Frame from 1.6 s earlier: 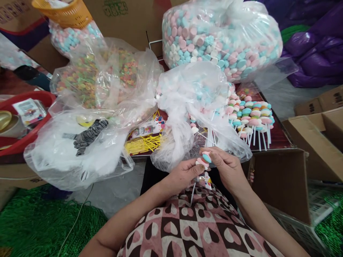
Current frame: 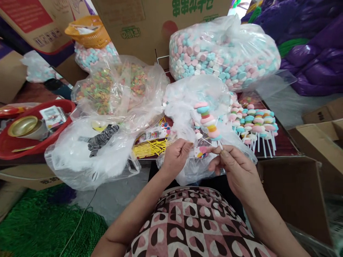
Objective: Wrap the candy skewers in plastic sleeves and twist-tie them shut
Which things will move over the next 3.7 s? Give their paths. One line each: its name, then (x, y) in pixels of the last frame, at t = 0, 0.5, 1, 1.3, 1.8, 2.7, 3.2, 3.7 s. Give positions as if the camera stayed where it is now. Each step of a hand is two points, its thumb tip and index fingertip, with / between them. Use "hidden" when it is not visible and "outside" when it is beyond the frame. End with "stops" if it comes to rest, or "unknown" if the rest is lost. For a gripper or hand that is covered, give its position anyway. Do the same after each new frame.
pastel candy skewer: (209, 124) (190, 136) (228, 145) (220, 153) (224, 156) (220, 159) (212, 164) (206, 152)
clear printed plastic sleeve: (202, 151) (197, 155) (191, 140) (193, 143) (196, 150) (202, 154) (204, 160) (202, 149)
pink marshmallow: (200, 105) (178, 122) (215, 133) (205, 142) (208, 147) (206, 154) hidden hidden
left hand: (191, 141)/(191, 151) (196, 146)/(195, 151) (182, 133)/(183, 139) (185, 133)/(185, 141) (186, 138)/(188, 146) (196, 143)/(195, 149) (201, 149)/(198, 155) (217, 137)/(204, 141)
right hand: (223, 149)/(215, 151) (208, 156)/(204, 161) (242, 164)/(233, 166) (244, 170)/(234, 175) (254, 173)/(244, 175) (252, 176)/(242, 171) (239, 173)/(237, 182) (224, 164)/(217, 165)

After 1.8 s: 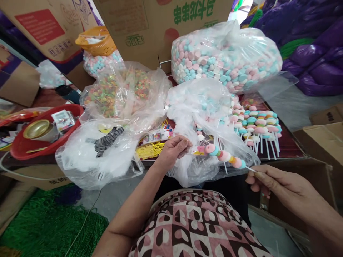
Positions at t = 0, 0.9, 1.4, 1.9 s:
pastel candy skewer: (226, 157) (222, 161) (214, 165) (207, 153)
clear printed plastic sleeve: (197, 151) (203, 154) (206, 161) (203, 149)
left hand: (187, 139)/(189, 147) (197, 144)/(196, 150) (203, 149)/(200, 156) (218, 138)/(205, 142)
right hand: (255, 174)/(246, 176) (254, 177)/(244, 172) (240, 174)/(240, 183) (225, 165)/(219, 166)

